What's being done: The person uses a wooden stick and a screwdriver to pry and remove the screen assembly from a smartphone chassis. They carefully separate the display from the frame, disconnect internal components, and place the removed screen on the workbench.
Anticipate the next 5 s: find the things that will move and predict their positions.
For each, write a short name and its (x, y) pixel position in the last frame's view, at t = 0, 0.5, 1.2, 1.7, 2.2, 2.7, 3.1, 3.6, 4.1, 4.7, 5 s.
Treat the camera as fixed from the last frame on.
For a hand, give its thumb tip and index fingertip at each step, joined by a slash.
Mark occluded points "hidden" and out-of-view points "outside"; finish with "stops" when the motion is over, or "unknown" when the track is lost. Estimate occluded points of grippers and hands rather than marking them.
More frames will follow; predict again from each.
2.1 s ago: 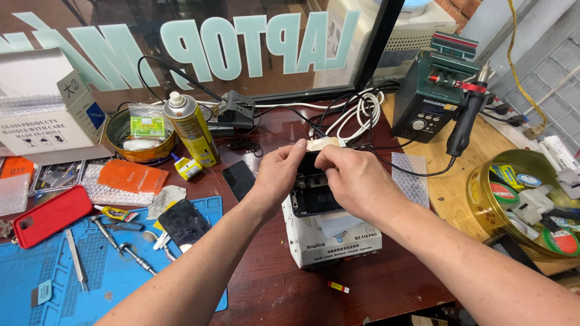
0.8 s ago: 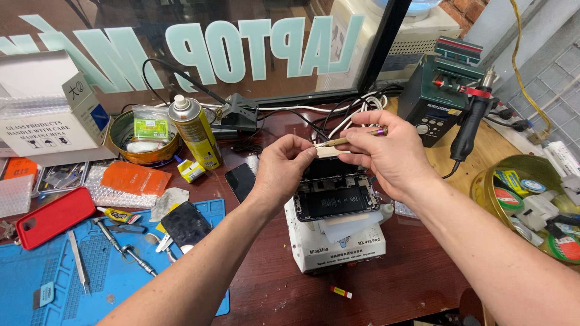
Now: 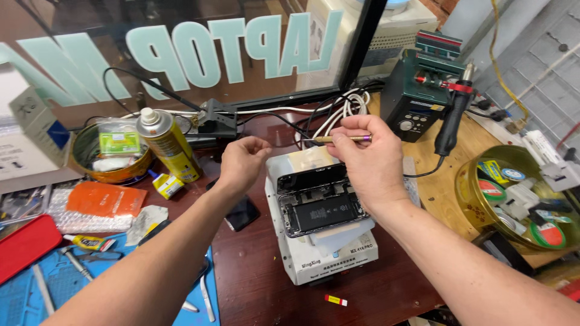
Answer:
gold precision screwdriver with purple cap: (337, 139) (338, 140) (338, 140) (335, 137) (367, 172) (341, 204) hidden hidden hidden (346, 222) (363, 212)
black smartphone with hinged-open screen: (316, 190) (314, 191) (318, 192) (319, 191) (321, 187) (313, 185) (312, 188) (310, 187) (323, 197) (317, 209) (320, 209)
small metal bracket plate: hidden hidden hidden hidden hidden hidden hidden hidden hidden (301, 193) (260, 151)
left hand: (269, 149)/(267, 149) (283, 164)/(283, 158) (275, 150)/(281, 159) (273, 141)/(282, 148) (296, 156)/(305, 166) (298, 161)/(303, 164) (299, 162)/(302, 168) (298, 162)/(301, 168) (307, 181)/(308, 185) (294, 185)/(297, 195) (262, 145)/(262, 144)
right hand: (335, 132)/(341, 123) (337, 135)/(339, 125) (337, 136)/(341, 126) (336, 132)/(340, 122) (385, 174)/(382, 167) (339, 215)/(337, 201) (337, 210)/(325, 192) (334, 207)/(324, 194) (367, 219)/(347, 198) (329, 208)/(308, 198) (349, 196)/(328, 193)

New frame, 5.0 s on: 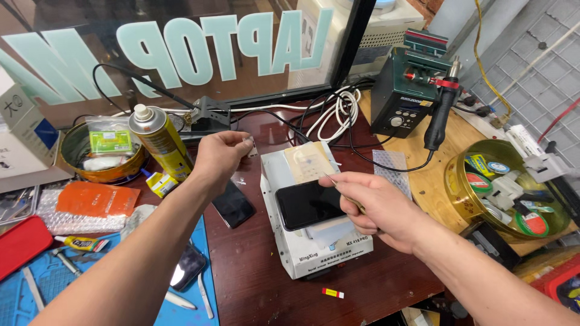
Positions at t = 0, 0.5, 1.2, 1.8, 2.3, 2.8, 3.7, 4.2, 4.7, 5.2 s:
gold precision screwdriver with purple cap: (353, 202) (375, 198) (381, 167) (394, 151) (406, 144) (354, 162) (347, 165) stops
black smartphone with hinged-open screen: (312, 203) (312, 203) (326, 197) (323, 197) (312, 184) (310, 180) (309, 180) (309, 180) (307, 183) (306, 183)
small metal bracket plate: (251, 147) (263, 155) hidden hidden hidden hidden hidden hidden hidden hidden
left hand: (252, 140)/(253, 139) (262, 160)/(260, 156) (300, 196)/(293, 168) (310, 226)/(308, 189) (307, 169)/(300, 172) (289, 156)/(296, 164) (291, 155)/(296, 162) (290, 157)/(294, 163) (291, 161)/(298, 166) (291, 161)/(299, 166)
right hand: (340, 187)/(320, 185) (365, 185)/(349, 180) (376, 149)/(369, 142) (400, 147)/(387, 154) (404, 145)/(421, 107) (350, 169)/(356, 142) (339, 174)/(343, 147) (339, 173)/(343, 148) (332, 174)/(327, 161) (330, 179)/(331, 167)

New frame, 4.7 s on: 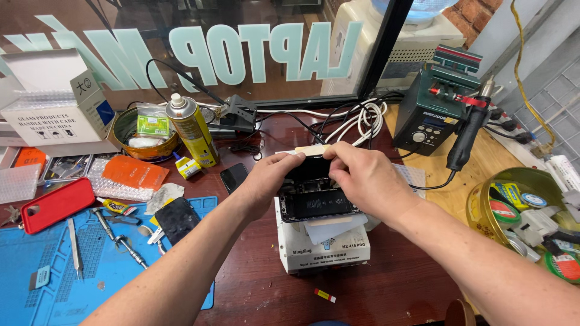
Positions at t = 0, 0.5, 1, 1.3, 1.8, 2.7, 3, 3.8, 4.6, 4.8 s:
gold precision screwdriver with purple cap: (350, 165) (349, 165) (347, 166) (357, 162) (343, 141) (350, 166) (350, 168) hidden hidden hidden
left hand: (300, 155)/(308, 162) (300, 156)/(308, 163) (304, 150)/(308, 162) (304, 153)/(306, 151) stops
right hand: (333, 170)/(330, 158) (331, 174)/(335, 165) (341, 173)/(337, 166) (354, 163)/(349, 150) (346, 132)/(347, 122) (342, 163)/(343, 152) (343, 165)/(344, 153) (330, 168)/(334, 160) (332, 170)/(331, 160) (325, 174)/(334, 162)

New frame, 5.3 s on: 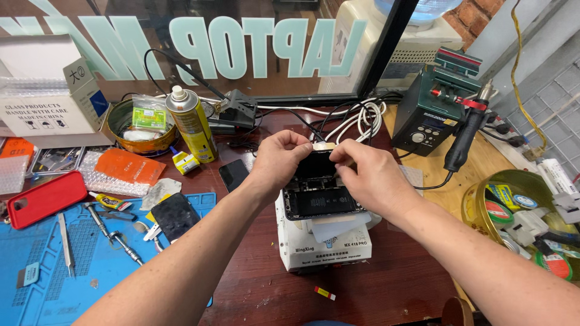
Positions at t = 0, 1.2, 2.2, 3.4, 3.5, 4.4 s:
left hand: (309, 146)/(308, 147) (307, 146)/(308, 145) (298, 136)/(300, 139) (299, 147)/(302, 147) (298, 149)/(300, 148) (295, 115)/(299, 115)
right hand: (337, 166)/(335, 157) (353, 122)/(354, 117) (347, 129)/(349, 121) (346, 134)/(349, 128) stops

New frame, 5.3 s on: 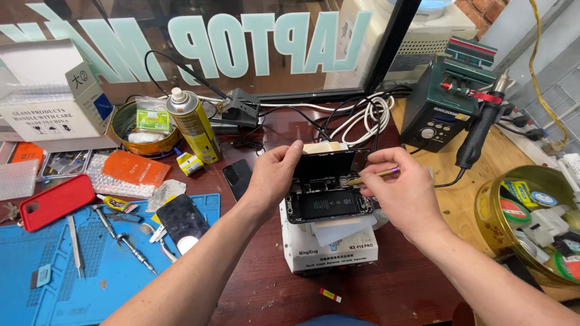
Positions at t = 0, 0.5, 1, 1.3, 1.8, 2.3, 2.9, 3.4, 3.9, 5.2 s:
gold precision screwdriver with purple cap: (368, 177) (364, 179) (362, 179) (362, 180) (355, 176) hidden hidden hidden (368, 163) (364, 185)
black smartphone with hinged-open screen: (325, 179) (326, 181) (325, 181) (325, 182) (325, 181) (315, 184) (318, 184) (317, 184) (327, 185) (327, 183)
left hand: (299, 142)/(310, 161) (299, 144)/(308, 162) (299, 145)/(308, 161) (300, 145)/(309, 160) (300, 144)/(309, 160) (300, 145)/(308, 163) (300, 146)/(310, 165) (301, 146)/(311, 164) (306, 152)/(309, 154) (307, 150)/(308, 152)
right hand: (364, 172)/(369, 161) (361, 176)/(364, 163) (359, 174)/(362, 162) (360, 174)/(361, 163) (353, 179)/(350, 163) (329, 189)/(336, 173) (340, 175)/(331, 166) (340, 184)/(340, 171) (372, 152)/(373, 140) (369, 177)/(371, 170)

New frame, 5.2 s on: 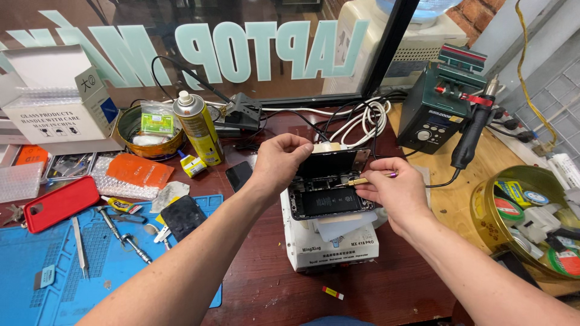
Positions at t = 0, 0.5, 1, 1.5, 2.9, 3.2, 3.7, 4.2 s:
gold precision screwdriver with purple cap: (364, 180) (364, 180) (362, 181) (367, 148) (353, 180) (354, 183) stops
left hand: (310, 146)/(311, 149) (310, 146)/(311, 149) (311, 147)/(312, 150) (311, 150)/(312, 150) (297, 130)/(300, 133) (297, 127)/(297, 126) (311, 148)/(314, 146) (306, 147)/(312, 147)
right hand: (368, 173)/(370, 166) (367, 172)/(369, 166) (366, 172)/(368, 167) (377, 138)/(377, 133) (349, 149)/(351, 154) (348, 154)/(352, 159) (348, 157)/(352, 161) (348, 159)/(352, 162)

